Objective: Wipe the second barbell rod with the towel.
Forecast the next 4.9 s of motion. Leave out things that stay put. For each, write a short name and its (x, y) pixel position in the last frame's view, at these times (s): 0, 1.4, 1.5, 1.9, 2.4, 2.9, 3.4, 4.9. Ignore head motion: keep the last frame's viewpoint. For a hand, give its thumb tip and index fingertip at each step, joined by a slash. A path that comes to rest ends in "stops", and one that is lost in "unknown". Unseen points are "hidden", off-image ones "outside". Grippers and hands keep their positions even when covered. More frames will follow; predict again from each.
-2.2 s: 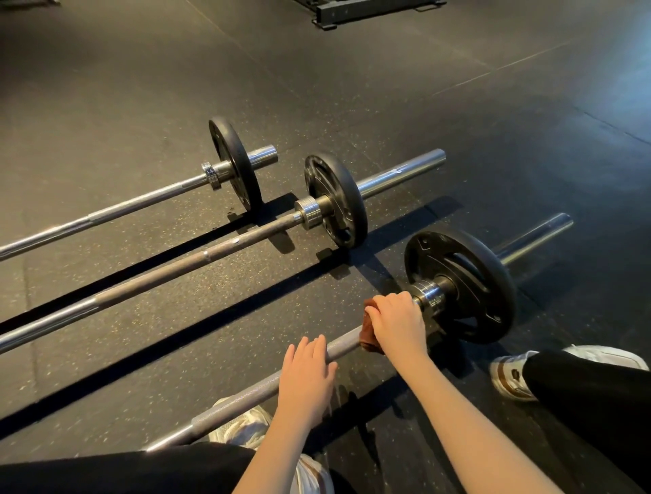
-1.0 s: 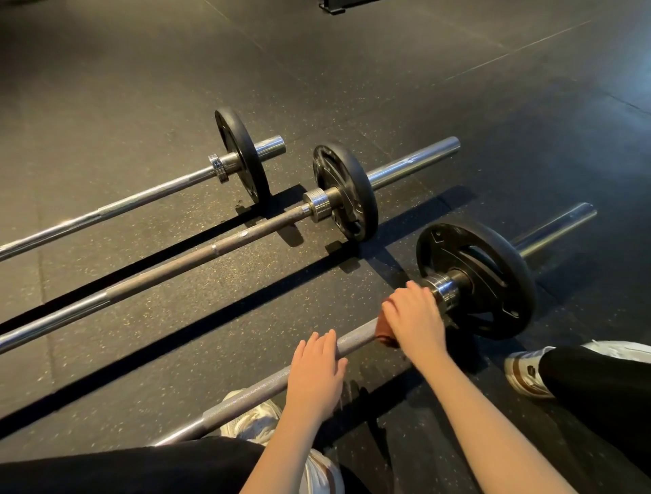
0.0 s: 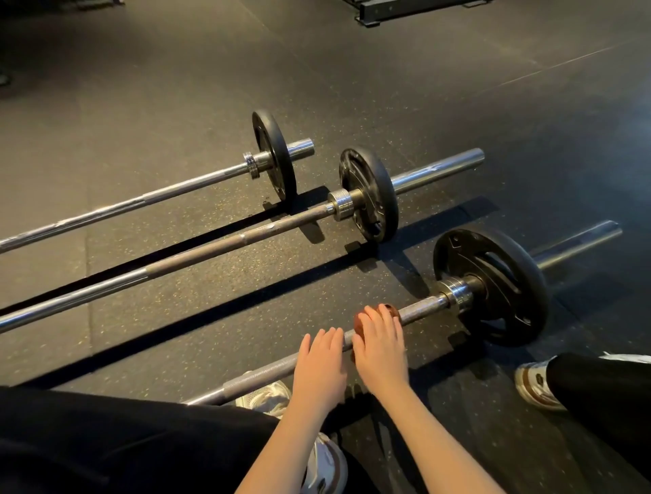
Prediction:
small brown towel: (368, 320) (355, 340) (359, 336) (340, 342) (314, 343) (297, 357) (291, 360) (281, 361)
left hand: (341, 354)/(342, 321) (311, 368)/(317, 338) (309, 365)/(313, 337) (272, 378)/(269, 363) (261, 388)/(255, 357) (262, 382)/(251, 349) (264, 389)/(258, 370) (255, 376)/(256, 346)
right hand: (356, 333)/(360, 314) (351, 335)/(348, 316) (350, 337)/(351, 316) (330, 342)/(331, 320) (297, 360)/(297, 336) (285, 364)/(285, 360) (286, 341)/(291, 352) (275, 368)/(277, 359)

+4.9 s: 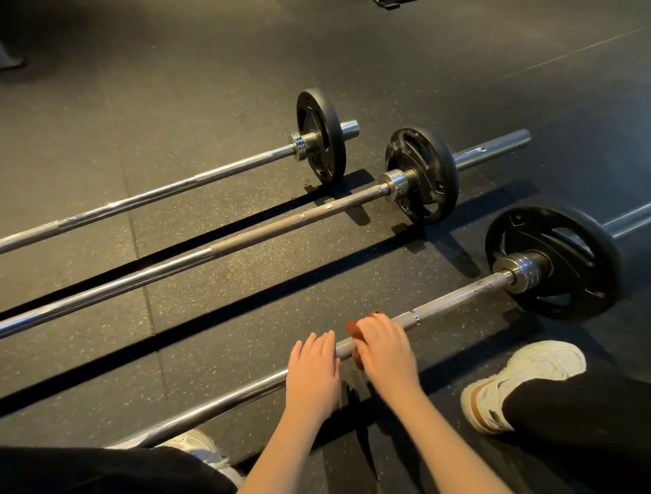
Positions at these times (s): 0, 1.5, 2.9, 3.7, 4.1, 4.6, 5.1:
small brown towel: (359, 336) (446, 293) (468, 282) (447, 294) (436, 298) (396, 315) (388, 321)
left hand: (337, 350)/(332, 322) (406, 325)/(397, 313) (406, 325)/(397, 317) (405, 327)/(396, 315) (404, 326)/(396, 314) (385, 336)/(376, 326) (365, 345)/(358, 324)
right hand: (356, 342)/(353, 334) (444, 301)/(447, 285) (471, 274)/(475, 271) (451, 286)/(456, 278) (435, 291)/(439, 288) (395, 321)/(402, 305) (389, 322)/(391, 309)

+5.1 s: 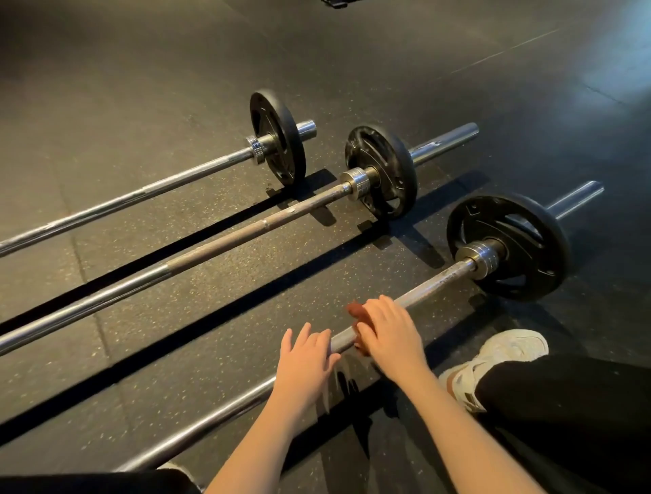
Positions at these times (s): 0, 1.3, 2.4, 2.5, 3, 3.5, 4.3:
small brown towel: (360, 321) (340, 332) (298, 359) (314, 349) (330, 337) (327, 338) (378, 310)
left hand: (338, 348)/(331, 328) (295, 376)/(288, 369) (293, 375)/(278, 376) (290, 377)/(280, 374) (289, 374)/(281, 371) (300, 370)/(287, 380) (351, 339)/(339, 345)
right hand: (360, 323)/(362, 309) (338, 335)/(341, 319) (297, 371)/(299, 357) (316, 357)/(320, 344) (330, 346)/(338, 327) (325, 343)/(329, 322) (377, 310)/(378, 303)

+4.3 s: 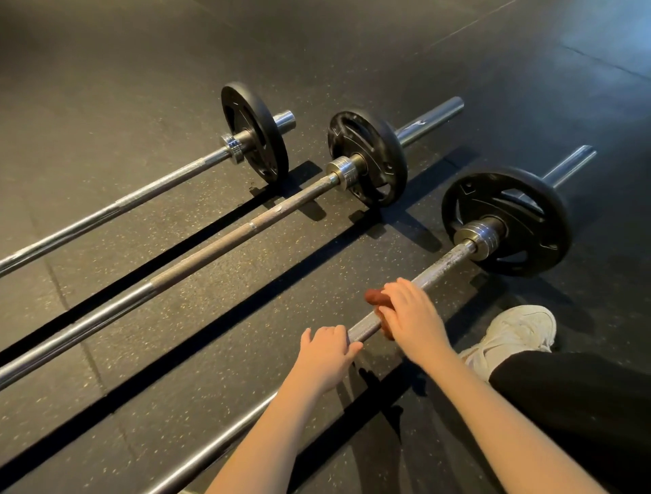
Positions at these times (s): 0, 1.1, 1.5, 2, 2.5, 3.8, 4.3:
small brown towel: (381, 305) (431, 264) (420, 274) (423, 268) (378, 311) (391, 306) (353, 322)
left hand: (357, 338)/(345, 346) (374, 326)/(361, 333) (372, 333)/(361, 334) (365, 338)/(359, 331) (359, 341)/(356, 325) (344, 360)/(330, 360) (311, 373)/(305, 383)
right hand: (380, 305)/(381, 297) (434, 264)/(435, 255) (422, 267)/(425, 263) (424, 265)/(427, 260) (380, 300)/(378, 298) (393, 307)/(384, 293) (349, 327)/(347, 316)

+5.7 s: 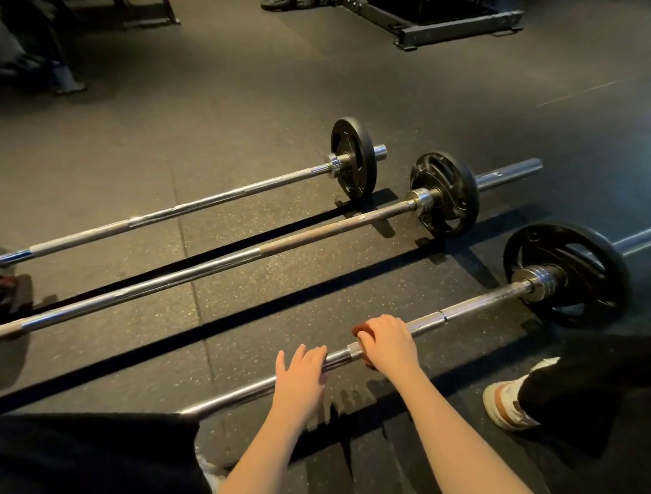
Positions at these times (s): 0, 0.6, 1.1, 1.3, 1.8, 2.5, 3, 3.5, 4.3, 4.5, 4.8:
small brown towel: (364, 337) (368, 331) (353, 335) (341, 344) (336, 351) (313, 360) (306, 359) (286, 373) (276, 377) (304, 359) (295, 361)
left hand: (322, 366)/(324, 340) (309, 367)/(307, 349) (312, 367)/(309, 349) (313, 366)/(310, 350) (269, 381)/(274, 361) (277, 402)/(262, 391) (254, 388)/(254, 390) (255, 388)/(253, 370) (228, 406)/(228, 375) (223, 410)/(223, 378) (212, 415)/(213, 380)
right hand: (362, 327)/(362, 330) (365, 332)/(364, 332) (348, 342)/(349, 339) (342, 343)/(343, 342) (336, 352)/(331, 342) (311, 360)/(309, 351) (299, 369)/(297, 357) (284, 374)/(283, 363) (274, 373)/(273, 358) (295, 373)/(301, 354) (296, 363)/(296, 357)

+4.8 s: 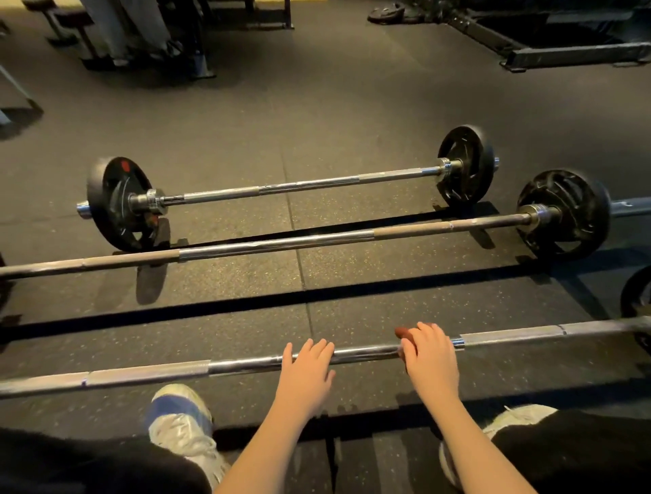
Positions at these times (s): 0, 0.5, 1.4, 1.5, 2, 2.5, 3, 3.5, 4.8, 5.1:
small brown towel: (406, 337) (400, 336) (371, 341) (334, 343) (315, 357) (338, 353) (300, 355) (261, 363) (221, 367) (221, 358)
left hand: (332, 364)/(332, 335) (306, 372)/(304, 339) (292, 374)/(291, 340) (294, 376)/(291, 341) (295, 374)/(292, 338) (271, 374)/(268, 341) (250, 376)/(245, 343) (233, 380)/(226, 345) (189, 386)/(191, 348) (210, 403)/(202, 371)
right hand: (409, 338)/(405, 334) (396, 338)/(397, 338) (357, 354)/(367, 338) (325, 355)/(329, 337) (315, 351)/(318, 331) (339, 350)/(343, 343) (299, 355)/(301, 352) (259, 357)/(259, 353) (221, 364)/(225, 358) (220, 359)/(220, 354)

